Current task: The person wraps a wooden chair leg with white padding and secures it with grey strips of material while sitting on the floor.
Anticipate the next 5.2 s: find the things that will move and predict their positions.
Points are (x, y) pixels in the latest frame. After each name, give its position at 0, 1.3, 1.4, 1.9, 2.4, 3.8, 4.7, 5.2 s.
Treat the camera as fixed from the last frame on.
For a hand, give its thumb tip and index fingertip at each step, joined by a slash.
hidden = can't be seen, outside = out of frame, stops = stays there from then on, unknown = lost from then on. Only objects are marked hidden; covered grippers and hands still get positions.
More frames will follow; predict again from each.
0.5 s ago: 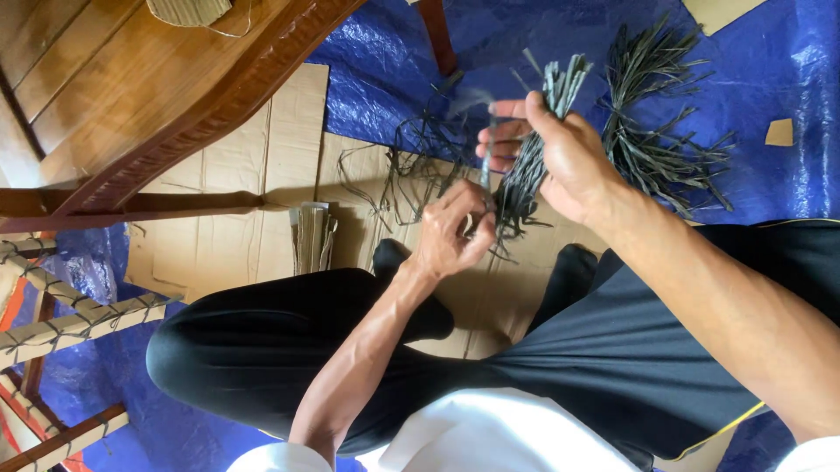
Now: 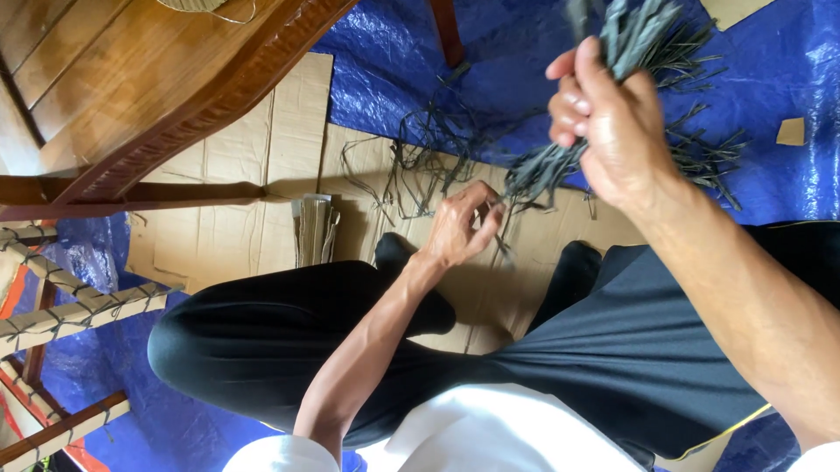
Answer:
bundle of grey strips: (593, 105) (587, 113) (589, 114) (588, 97) (535, 131) (643, 89) (561, 91) (649, 74)
left hand: (498, 207)/(491, 207) (503, 149)/(512, 132) (506, 167)/(517, 150) (486, 159)/(482, 141) (546, 166)/(525, 130) (463, 156)/(460, 152) (464, 109)/(466, 99) (495, 59)/(499, 44)
right hand: (587, 44)/(557, 80) (582, 60)/(550, 82) (591, 55)/(554, 73) (585, 53)/(578, 106) (566, 72)/(501, 99) (589, 111)/(612, 105) (529, 92)/(512, 119) (617, 71)/(602, 89)

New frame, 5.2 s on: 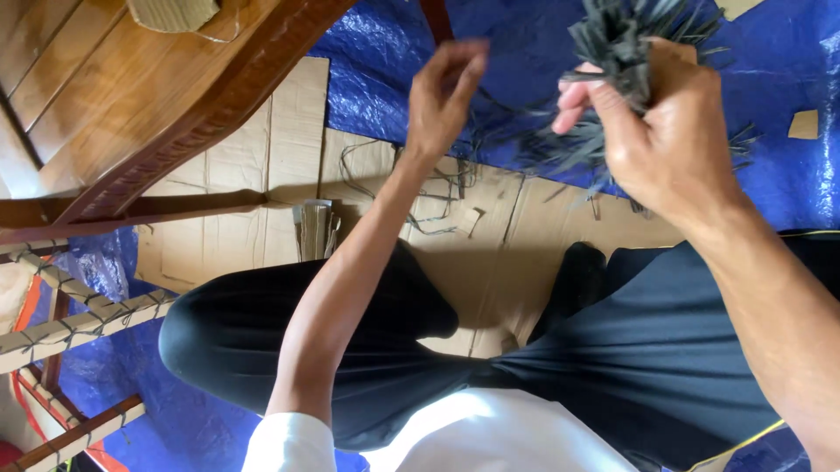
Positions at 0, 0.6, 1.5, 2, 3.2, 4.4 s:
bundle of grey strips: (622, 81) (660, 82) (632, 104) (652, 109) (565, 116) (605, 119)
left hand: (479, 63)/(482, 48) (418, 122)/(416, 115) (491, 176)/(498, 163) (438, 190)/(437, 168) (404, 141)/(406, 135) (452, 176)/(427, 154)
right hand: (590, 79)/(577, 97) (609, 55)/(624, 109) (631, 36)/(600, 90) (646, 28)/(619, 90) (532, 117)/(521, 125) (558, 107)/(555, 133)

